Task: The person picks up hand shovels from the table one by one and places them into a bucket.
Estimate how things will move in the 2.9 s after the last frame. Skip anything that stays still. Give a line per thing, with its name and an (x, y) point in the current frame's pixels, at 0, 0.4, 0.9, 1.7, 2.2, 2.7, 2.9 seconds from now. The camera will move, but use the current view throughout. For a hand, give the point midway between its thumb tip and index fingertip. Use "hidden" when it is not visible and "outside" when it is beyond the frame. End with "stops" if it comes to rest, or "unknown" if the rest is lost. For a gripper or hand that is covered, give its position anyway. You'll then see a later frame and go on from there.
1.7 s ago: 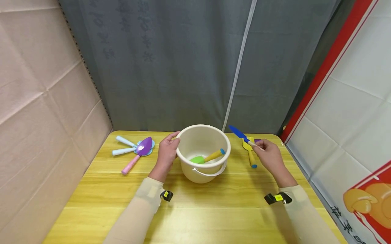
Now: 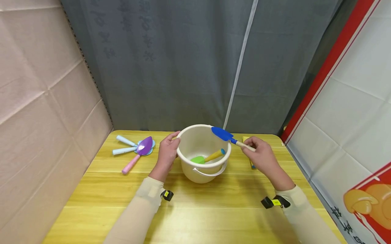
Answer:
blue shovel with wooden handle: (231, 139) (227, 140) (223, 141) (213, 144) (205, 149) (204, 149) (202, 150)
right hand: (244, 148) (240, 147) (236, 149) (226, 150) (218, 151) (215, 151) (213, 151)

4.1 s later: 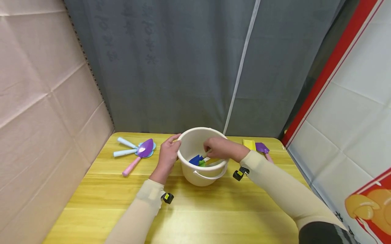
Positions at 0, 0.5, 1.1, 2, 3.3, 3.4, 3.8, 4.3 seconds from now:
right hand: (207, 155) (210, 154) (211, 153) (226, 134) (253, 158) stops

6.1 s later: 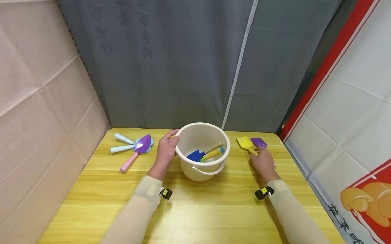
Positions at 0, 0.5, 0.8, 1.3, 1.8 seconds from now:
yellow toy shovel: (249, 148) (248, 147) (247, 145) (245, 142) (244, 138)
right hand: (254, 153) (253, 151) (252, 150) (251, 147) (251, 144)

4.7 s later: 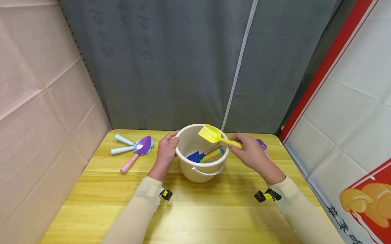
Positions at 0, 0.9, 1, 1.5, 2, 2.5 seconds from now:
yellow toy shovel: (220, 139) (214, 142) (213, 142) (209, 146) (204, 148) (203, 149)
right hand: (230, 144) (224, 146) (223, 146) (219, 148) (212, 149) (209, 150)

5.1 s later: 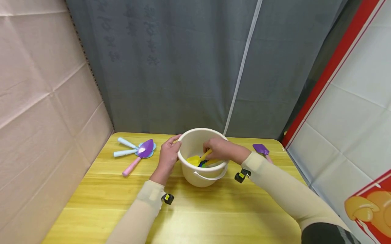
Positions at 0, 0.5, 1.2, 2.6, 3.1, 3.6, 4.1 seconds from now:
right hand: (205, 157) (203, 158) (246, 142) (271, 168) (272, 168) (275, 166) (278, 161)

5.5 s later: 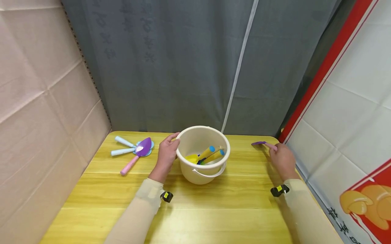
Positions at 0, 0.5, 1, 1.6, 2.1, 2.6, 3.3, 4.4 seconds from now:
purple shovel with pink handle: (265, 143) (264, 142) (264, 142) (262, 143) (260, 143) (258, 143) (255, 140) (252, 130)
right hand: (276, 150) (276, 148) (273, 147) (269, 143) (266, 141) (265, 139) (263, 135) (263, 125)

